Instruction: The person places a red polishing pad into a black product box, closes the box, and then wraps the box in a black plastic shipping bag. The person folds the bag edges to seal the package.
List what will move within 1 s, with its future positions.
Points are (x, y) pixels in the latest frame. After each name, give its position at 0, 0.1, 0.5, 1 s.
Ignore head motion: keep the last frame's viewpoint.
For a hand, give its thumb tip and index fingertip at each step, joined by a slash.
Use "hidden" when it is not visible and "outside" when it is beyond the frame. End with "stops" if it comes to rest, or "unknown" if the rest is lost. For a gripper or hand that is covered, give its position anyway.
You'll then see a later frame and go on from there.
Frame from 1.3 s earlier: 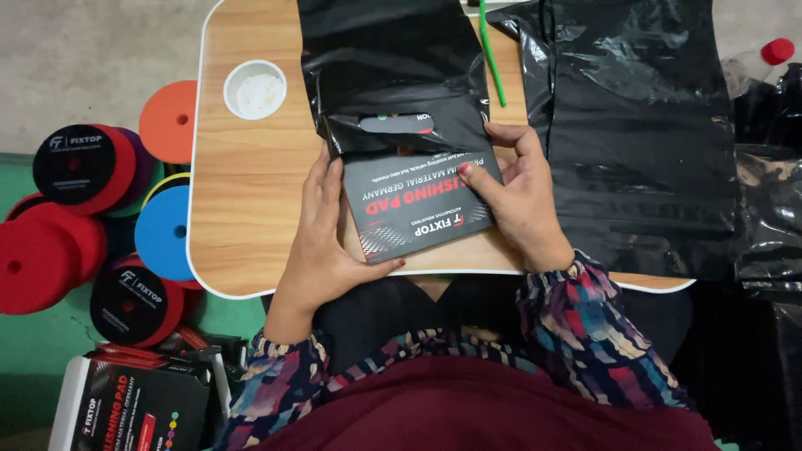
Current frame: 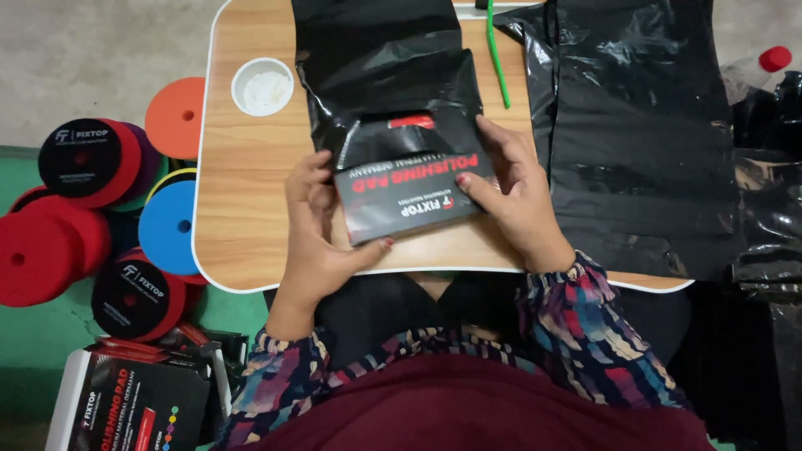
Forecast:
black FIXTOP polishing pad box: (411, 182) (406, 177) (399, 175) (392, 172)
black plastic shipping bag: (386, 78) (378, 78) (375, 85) (369, 99)
left hand: (393, 245)/(324, 164) (386, 238)/(307, 152) (384, 224)/(315, 151) (382, 216)/(339, 178)
right hand: (458, 181)/(481, 121) (450, 202)/(470, 129) (441, 216)/(460, 133) (441, 196)/(453, 154)

